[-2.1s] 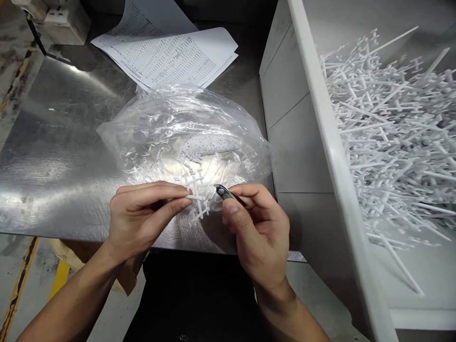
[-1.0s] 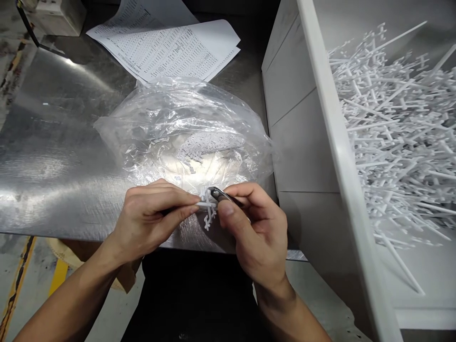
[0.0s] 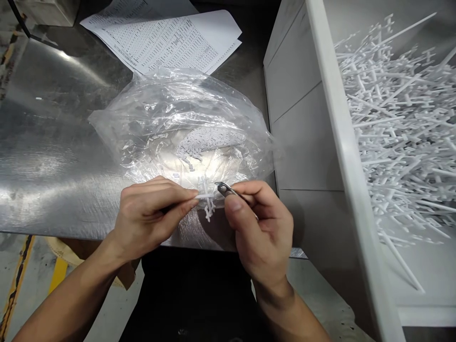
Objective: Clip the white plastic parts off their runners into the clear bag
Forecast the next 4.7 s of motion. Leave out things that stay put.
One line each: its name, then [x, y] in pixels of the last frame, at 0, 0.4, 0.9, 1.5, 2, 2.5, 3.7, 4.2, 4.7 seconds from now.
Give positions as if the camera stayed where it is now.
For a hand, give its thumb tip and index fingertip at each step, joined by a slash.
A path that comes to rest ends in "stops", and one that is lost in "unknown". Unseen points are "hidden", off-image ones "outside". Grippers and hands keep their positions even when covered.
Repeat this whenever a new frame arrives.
metal nail clippers: [227, 191] [217, 213] [218, 202] [220, 198] [218, 199] [218, 200] hidden [213, 211] [212, 212]
white plastic runner: [207, 197] [198, 189] [198, 188] [196, 189] [194, 189] [194, 190] [62, 257] hidden hidden
left hand: [196, 200]/[205, 201] [193, 195]/[196, 192] [194, 193]/[197, 189] [189, 194]/[191, 189] [187, 196]/[192, 190] [186, 194]/[193, 189] [58, 268]/[62, 262] unknown
right hand: [224, 194]/[226, 200] [210, 213]/[217, 220] [215, 200]/[218, 212] [212, 199]/[219, 204] [212, 203]/[215, 203] [212, 202]/[213, 206] unknown

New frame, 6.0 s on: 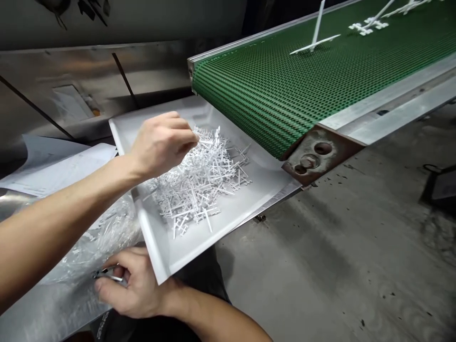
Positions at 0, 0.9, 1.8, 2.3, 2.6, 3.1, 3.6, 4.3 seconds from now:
metal nail clippers: [108, 274] [104, 235] [108, 238] [109, 237] [112, 237] [106, 240] [103, 244] [102, 244]
left hand: [198, 135]/[196, 142] [89, 261]/[86, 259] [94, 261]/[94, 260] [93, 263]/[93, 258] [93, 263]/[93, 257] [96, 263]/[97, 257] [95, 263]/[98, 258] [93, 265]/[98, 260]
right hand: [83, 295]/[101, 275] [99, 242]/[101, 238] [102, 243]/[105, 243] [102, 242]/[106, 242] [106, 238]/[109, 245] [99, 246]/[103, 247] [97, 248]/[100, 247] [97, 249]/[99, 247]

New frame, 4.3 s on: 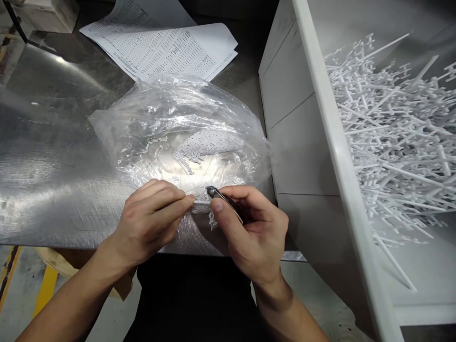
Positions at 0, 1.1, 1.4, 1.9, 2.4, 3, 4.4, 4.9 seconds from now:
metal nail clippers: [219, 196] [226, 202] [225, 203] [223, 199] [219, 206] [220, 203] [230, 193] [229, 192]
white plastic runner: [208, 203] [202, 194] [202, 195] [203, 188] [199, 187] [200, 186] [212, 207] [213, 208]
left hand: [183, 202]/[195, 204] [182, 200]/[189, 198] [182, 198]/[189, 199] [183, 196]/[192, 194] [182, 192]/[189, 194] [181, 191]/[189, 196] [182, 205]/[199, 202] [182, 208]/[203, 206]
right hand: [210, 198]/[215, 199] [221, 201]/[224, 204] [219, 205]/[223, 206] [218, 198]/[220, 204] [212, 209]/[216, 206] [214, 204]/[214, 206] [222, 197]/[229, 192] [222, 194]/[226, 191]

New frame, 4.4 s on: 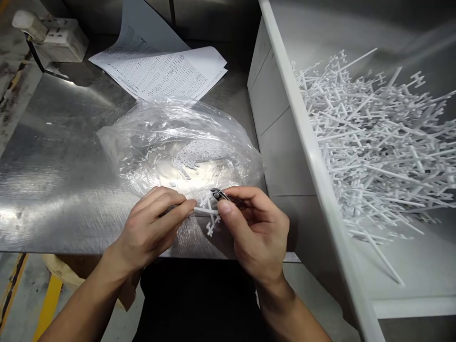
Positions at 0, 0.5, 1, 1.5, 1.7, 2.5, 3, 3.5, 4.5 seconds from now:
metal nail clippers: [222, 197] [222, 196] [224, 198] [220, 201] [219, 201] [228, 195] [219, 217] [219, 217] [225, 210]
white plastic runner: [208, 211] [209, 212] [212, 208] [211, 210] [211, 210] [213, 205] [205, 198] stops
right hand: [215, 201]/[221, 196] [216, 198]/[219, 195] [217, 197]/[220, 197] [213, 201]/[218, 202] [213, 201]/[218, 202] [224, 196]/[227, 196] [214, 222]/[218, 217] [214, 221]/[217, 216] [219, 212]/[221, 210]

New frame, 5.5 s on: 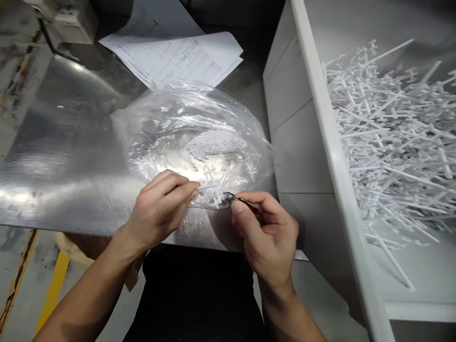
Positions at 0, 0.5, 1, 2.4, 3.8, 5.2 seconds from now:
metal nail clippers: [237, 199] [238, 201] [240, 198] [230, 206] [250, 221] [234, 241]
clear plastic bag: [194, 144] [194, 144] [194, 144] [194, 144] [201, 134] [199, 153]
right hand: [233, 198]/[233, 201] [234, 201]/[241, 199] [234, 204]/[243, 198] [229, 209]/[229, 205] [247, 227]/[248, 215] [232, 253]/[228, 229]

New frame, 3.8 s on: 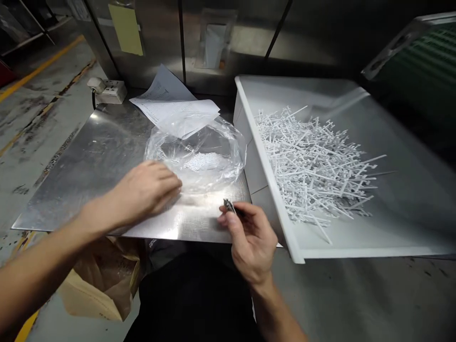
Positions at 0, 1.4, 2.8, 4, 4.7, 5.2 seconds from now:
metal nail clippers: [230, 207] [222, 229] [221, 188] [218, 183] [218, 179] [215, 180]
clear plastic bag: [196, 155] [196, 167] stops
right hand: [228, 211]/[229, 204] [221, 238]/[217, 220] [218, 193]/[219, 189] [215, 188]/[215, 188] [217, 182]/[216, 185] [214, 183]/[212, 185]

